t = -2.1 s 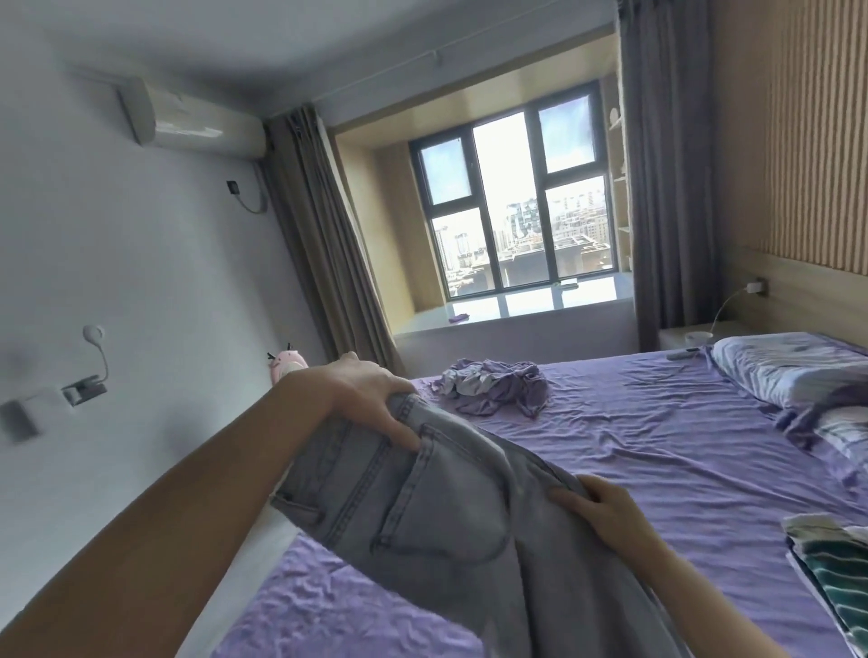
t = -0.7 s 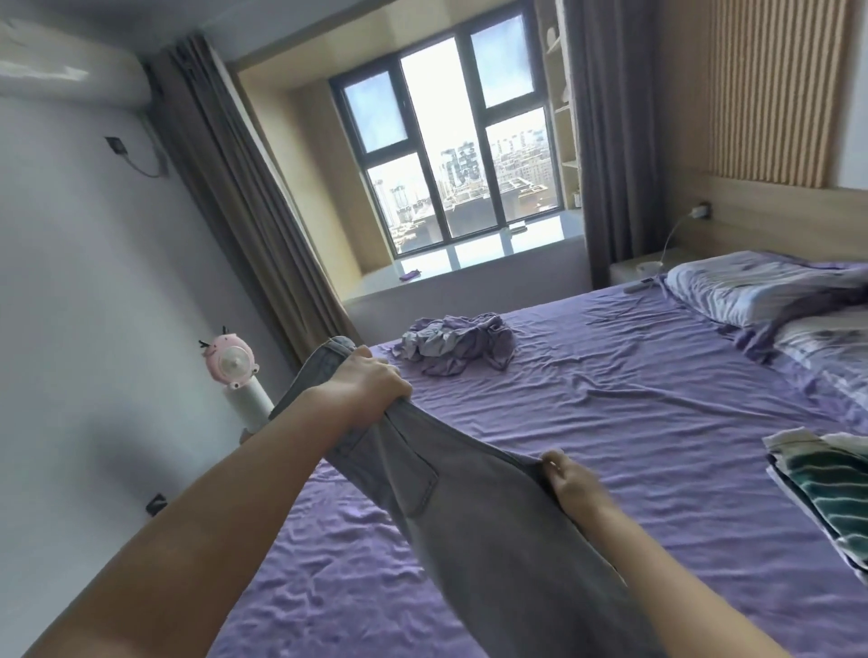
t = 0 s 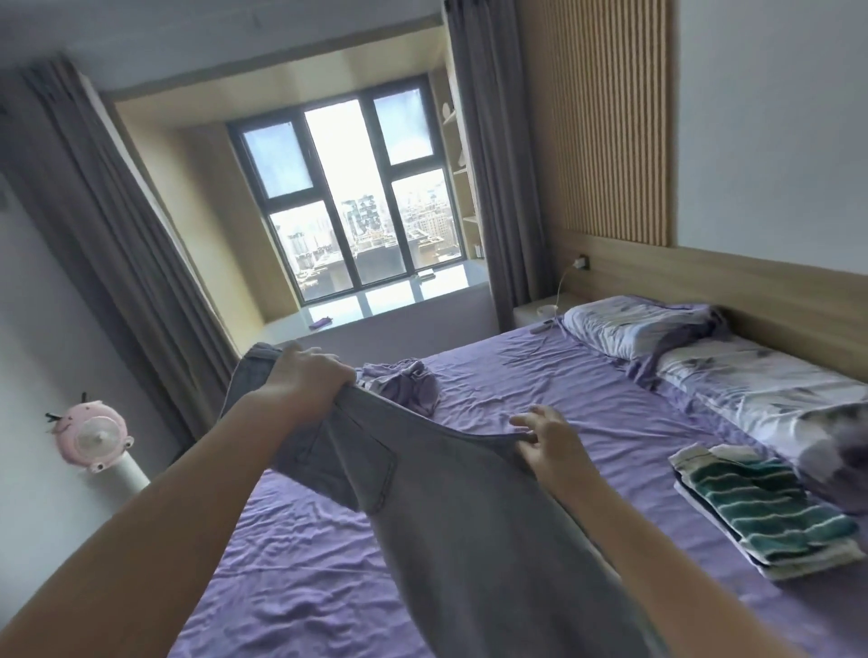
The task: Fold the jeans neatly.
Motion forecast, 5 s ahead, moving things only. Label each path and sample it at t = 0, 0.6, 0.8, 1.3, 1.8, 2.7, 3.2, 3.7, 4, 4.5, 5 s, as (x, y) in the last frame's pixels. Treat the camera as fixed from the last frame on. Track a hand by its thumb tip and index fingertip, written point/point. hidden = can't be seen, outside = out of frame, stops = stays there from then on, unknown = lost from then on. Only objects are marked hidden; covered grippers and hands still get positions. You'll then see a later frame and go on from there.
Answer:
light blue jeans: (461, 522) (472, 476) (493, 520) (514, 635) outside outside outside outside outside outside outside
left hand: (331, 382)/(347, 387) (374, 404)/(383, 371) (417, 440)/(391, 416) (389, 573)/(341, 588) outside outside (404, 640)/(404, 631) outside/(563, 626) outside (457, 641)/(469, 629) (429, 634)/(421, 628)
right hand: (521, 444)/(511, 418) (528, 400)/(526, 395) (536, 420)/(537, 427) (480, 505)/(487, 511) (439, 657)/(441, 650) outside/(484, 654) outside/(535, 639) outside (618, 634)/(616, 632) (623, 648)/(644, 627) (598, 557)/(603, 549)

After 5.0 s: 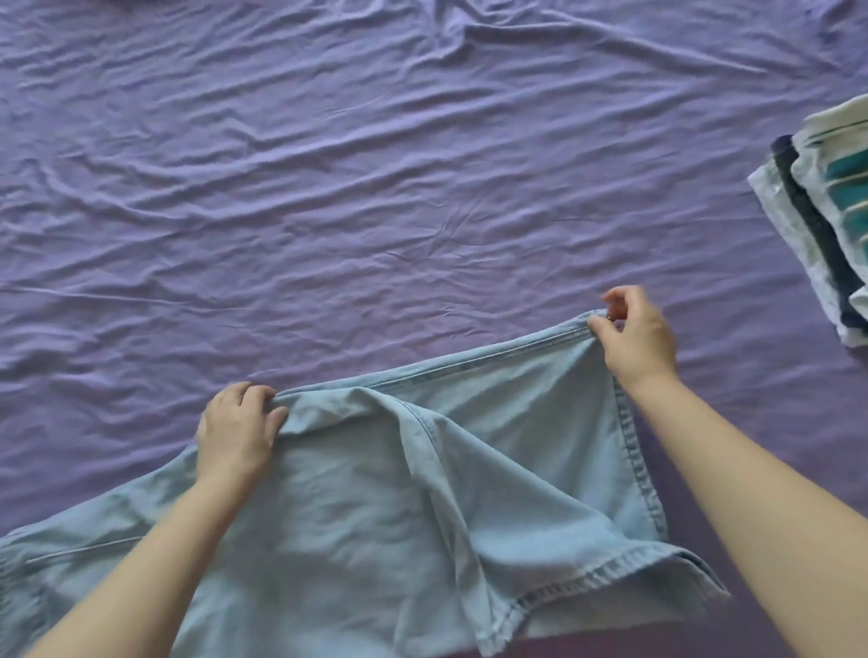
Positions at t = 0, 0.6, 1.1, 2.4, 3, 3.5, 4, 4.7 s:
light blue jeans: (346, 522) (313, 500) (342, 483) (318, 509) (356, 505) (366, 484) (366, 487) (360, 517)
left hand: (276, 414)/(265, 403) (462, 360)/(451, 341) (544, 334)/(545, 326) (508, 602)/(517, 497) (555, 339)/(552, 337) (563, 364)/(555, 340) (553, 331)/(539, 315) (252, 388)/(253, 385)
right hand: (592, 315)/(603, 301) (586, 380)/(619, 346) (629, 483)/(662, 479) (622, 512)/(626, 528) (656, 501)/(665, 487) (653, 504)/(666, 484) (640, 446)/(655, 419) (581, 321)/(584, 298)

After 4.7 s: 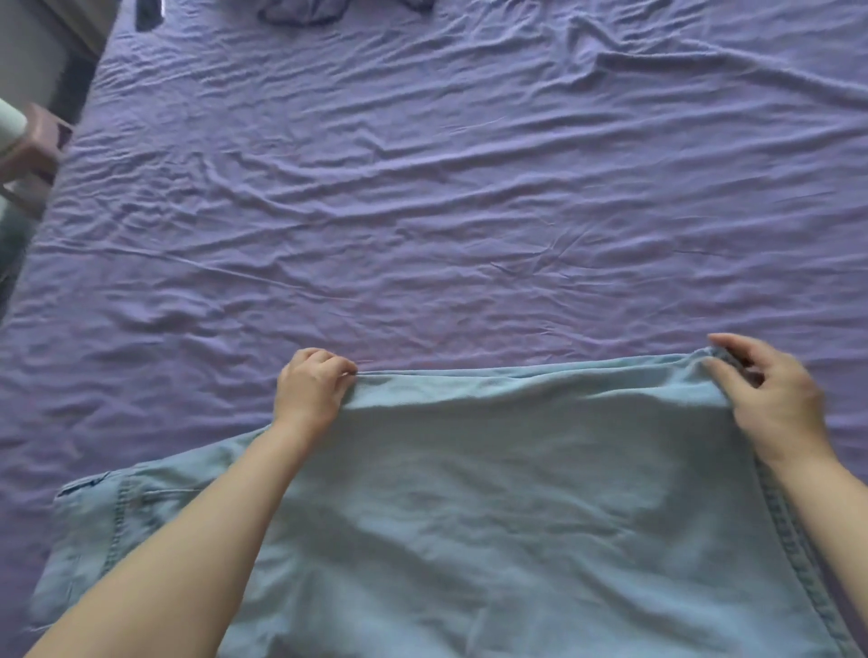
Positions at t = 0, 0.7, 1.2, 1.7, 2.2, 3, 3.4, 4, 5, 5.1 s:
light blue jeans: (434, 522) (407, 506) (378, 484) (404, 480) (426, 472) (428, 521) (433, 521) (436, 534) (333, 514) (333, 515)
left hand: (349, 374)/(349, 371) (322, 381)/(319, 385) (325, 376)/(318, 374) (428, 402)/(429, 382) (612, 450)/(591, 369) outside/(580, 640) outside outside (138, 554)/(61, 540) (126, 548)/(72, 533)
right hand: (703, 361)/(709, 337) (443, 371)/(448, 369) (448, 384)/(452, 386) (495, 377)/(502, 368) (717, 403)/(718, 375) outside/(787, 617) outside outside (172, 623)/(196, 552) (168, 631)/(200, 551)

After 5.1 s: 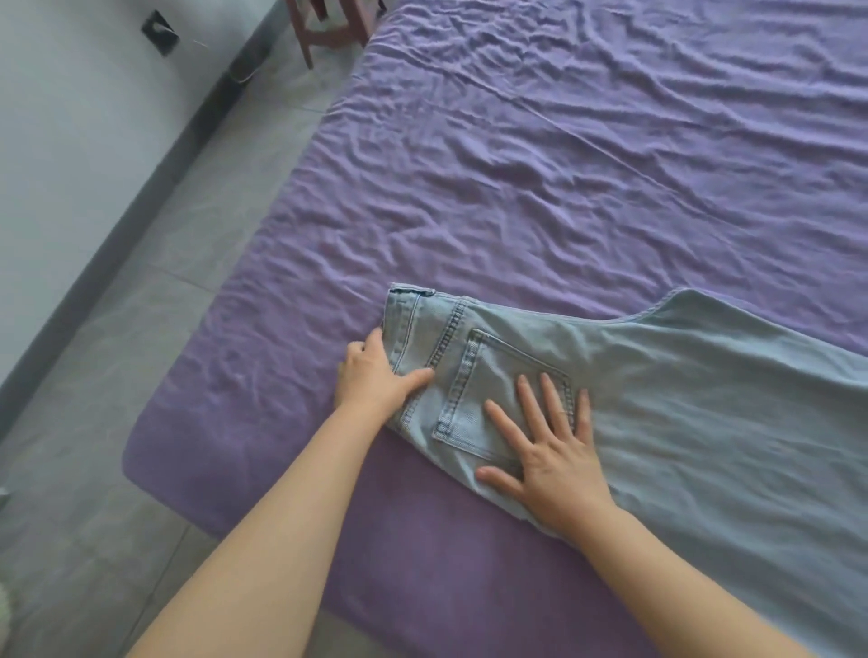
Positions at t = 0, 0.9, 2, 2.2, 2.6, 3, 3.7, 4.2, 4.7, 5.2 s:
light blue jeans: (698, 448) (833, 514) (849, 545) (843, 536) outside outside outside outside outside outside
left hand: (429, 369)/(374, 331) (802, 560)/(784, 478) (700, 475)/(669, 387) (689, 459)/(648, 366) outside outside outside outside outside outside
right hand: (476, 464)/(492, 407) (798, 438)/(823, 365) (790, 505)/(811, 442) (751, 503)/(760, 448) outside outside outside outside outside outside

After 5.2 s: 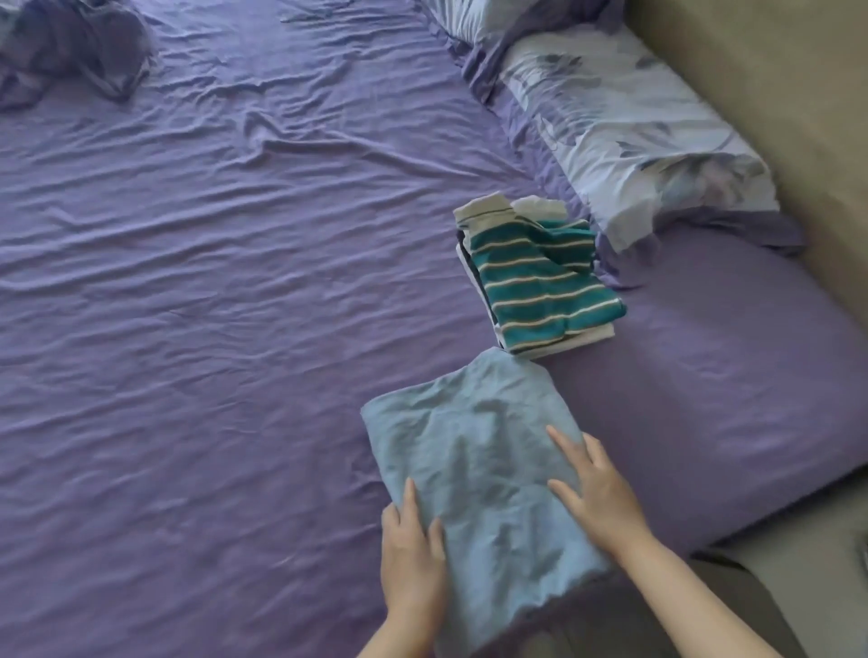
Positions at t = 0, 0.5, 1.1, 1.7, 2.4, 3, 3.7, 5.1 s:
light blue jeans: (488, 488) (492, 508) (493, 510) (493, 510) (493, 510) (493, 510) (498, 513) (628, 415)
stack of folded shirts with green striped polo: (538, 275) (538, 275) (538, 275) (536, 279) (547, 299) (523, 501) (540, 468) (761, 340)
left hand: (438, 517)/(404, 473) (520, 519)/(488, 438) (501, 307)/(471, 310) (519, 263)/(515, 282) (518, 257)/(520, 286) (486, 485)/(460, 493) (504, 449)/(487, 451) (756, 307)/(665, 287)
right hand: (548, 475)/(551, 418) (541, 489)/(530, 430) (587, 304)/(595, 287) (553, 279)/(558, 263) (578, 296)/(579, 269) (555, 474)/(561, 434) (571, 425)/(573, 396) (781, 317)/(801, 298)

